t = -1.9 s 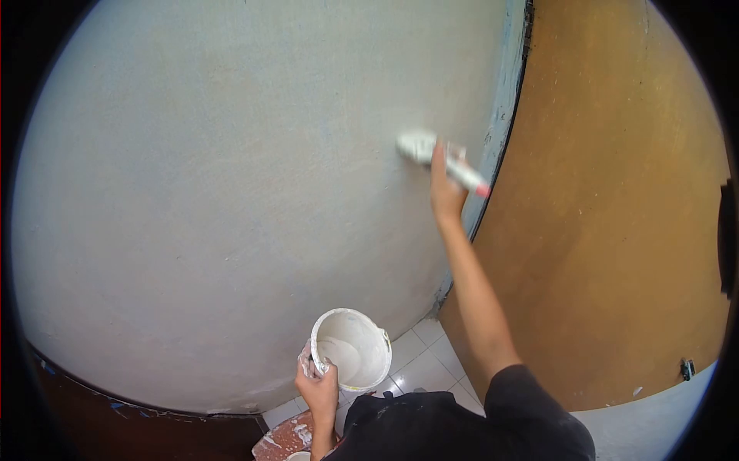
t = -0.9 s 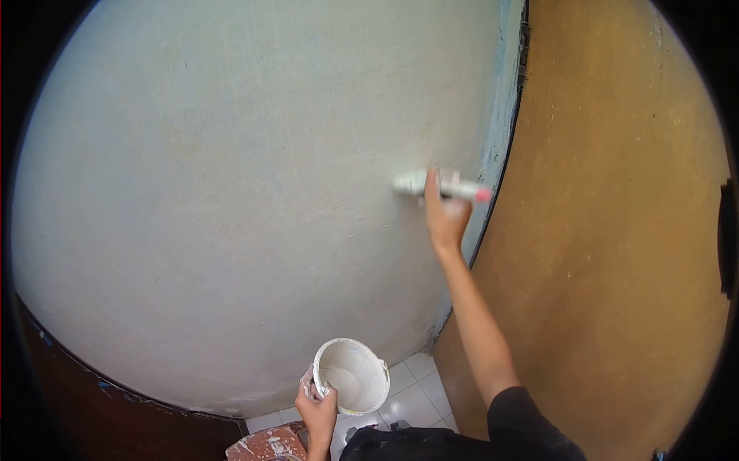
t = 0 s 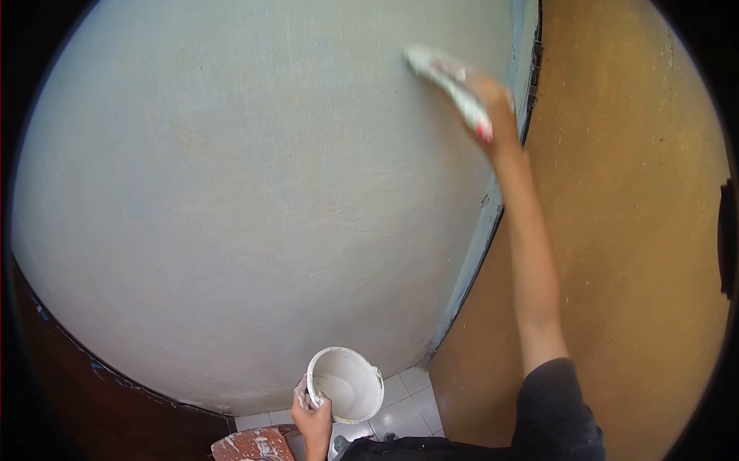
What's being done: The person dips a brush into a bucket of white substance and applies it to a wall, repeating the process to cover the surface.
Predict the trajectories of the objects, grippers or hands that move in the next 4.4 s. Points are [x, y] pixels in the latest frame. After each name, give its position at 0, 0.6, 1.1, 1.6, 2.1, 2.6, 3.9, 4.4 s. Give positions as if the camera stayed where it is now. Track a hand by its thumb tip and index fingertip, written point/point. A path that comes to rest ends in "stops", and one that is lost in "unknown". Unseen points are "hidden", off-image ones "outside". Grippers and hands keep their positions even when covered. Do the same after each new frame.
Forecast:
paintbrush with red-tipped handle: [448, 81] [469, 109] [438, 243] [413, 295] [414, 260] [426, 233] [387, 322] [370, 346]
small paint-coated bucket: [345, 385] [345, 383] [345, 382] [345, 381] [342, 384] [337, 389] [329, 426] [329, 427]
left hand: [323, 395]/[306, 376] [322, 394]/[309, 375] [324, 393]/[309, 375] [325, 394]/[310, 377] [323, 395]/[306, 381] [320, 400]/[305, 388] [313, 438]/[300, 430] [317, 439]/[302, 432]
right hand: [449, 92]/[435, 72] [468, 123]/[455, 105] [438, 245]/[428, 226] [418, 295]/[405, 285] [418, 265]/[406, 249] [428, 238]/[418, 224] [390, 325]/[380, 315] [373, 347]/[364, 339]

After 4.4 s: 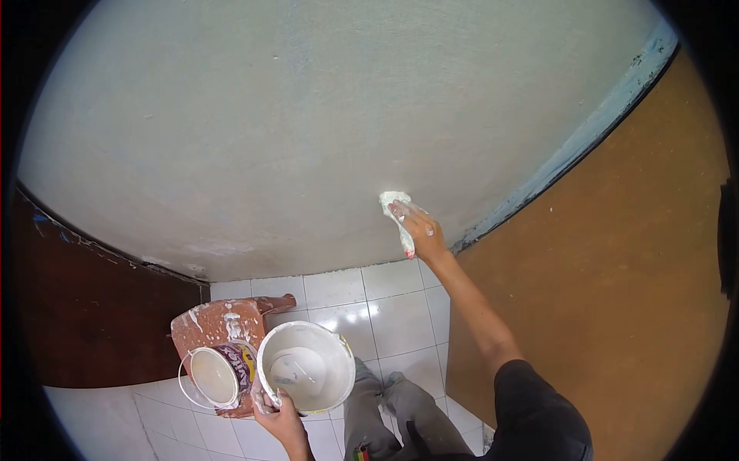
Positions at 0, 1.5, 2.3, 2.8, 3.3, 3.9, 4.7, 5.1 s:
small paint-coated bucket: [306, 366] [263, 412] outside [270, 445] [265, 454] [265, 449] [261, 454] [269, 443]
left hand: [283, 390]/[260, 372] [213, 433]/[178, 390] outside/[164, 428] [206, 450]/[168, 404] [203, 456]/[169, 408] [204, 451]/[168, 401] [194, 455]/[158, 398] [202, 452]/[168, 396]

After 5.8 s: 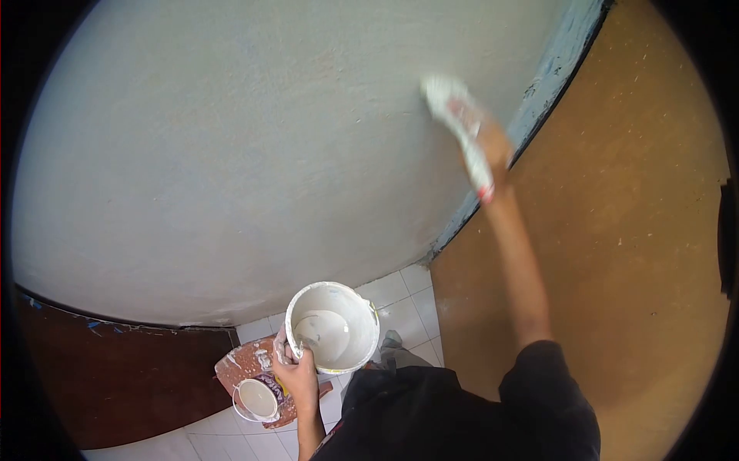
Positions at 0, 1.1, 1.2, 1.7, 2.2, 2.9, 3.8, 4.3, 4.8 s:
paintbrush with red-tipped handle: [460, 127] [412, 199] [421, 150] [372, 201] [370, 141] [354, 168] [354, 233] [375, 249] [407, 293]
small paint-coated bucket: [333, 327] [329, 343] [330, 341] [336, 343] [336, 348] [334, 346] [327, 350] [319, 340] [334, 337]
left hand: [305, 345]/[286, 325] [311, 359]/[295, 345] [312, 357]/[293, 344] [320, 360]/[302, 348] [321, 366]/[303, 356] [320, 364]/[303, 355] [317, 366]/[302, 360] [303, 361]/[283, 352] [321, 367]/[290, 357]
right hand: [465, 128]/[450, 106] [415, 200]/[406, 186] [424, 154]/[411, 142] [376, 204]/[363, 193] [373, 145]/[358, 129] [358, 170]/[341, 155] [357, 232]/[347, 224] [367, 254]/[365, 246] [402, 295]/[392, 278]

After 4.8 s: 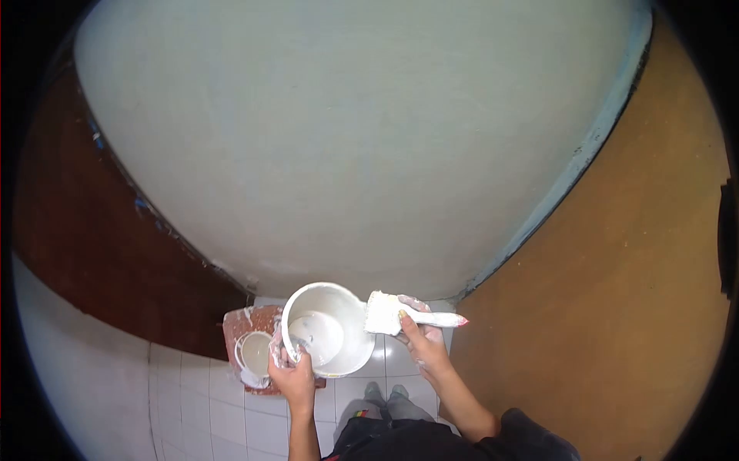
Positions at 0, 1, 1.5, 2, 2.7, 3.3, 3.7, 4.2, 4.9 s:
paintbrush with red-tipped handle: [409, 317] [390, 325] [400, 312] [417, 296] [537, 77] [569, 21] [506, 97] [530, 72] [487, 131]
small paint-coated bucket: [328, 330] [366, 331] [367, 332] [371, 339] [387, 340] [393, 340] [395, 341] [392, 338] [389, 339]
left hand: [303, 349]/[282, 330] [362, 366]/[328, 351] [371, 363]/[341, 353] stops
right hand: [402, 316]/[402, 299] [380, 337]/[380, 318] [391, 315]/[392, 307] [405, 299]/[402, 290] [530, 76]/[539, 60] [566, 29]/[570, 16] [509, 110]/[506, 95] [532, 86]/[536, 69] [494, 132]/[487, 115]

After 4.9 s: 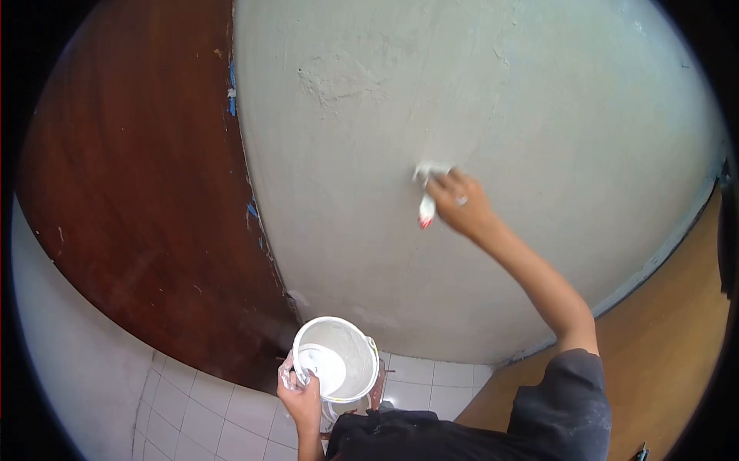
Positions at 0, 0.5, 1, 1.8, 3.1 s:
paintbrush with red-tipped handle: [428, 190] [462, 58] outside [393, 11] [355, 99]
right hand: [437, 190]/[425, 176] [475, 65]/[472, 59] [456, 9]/[467, 8] [401, 16]/[401, 7] [362, 101]/[354, 89]

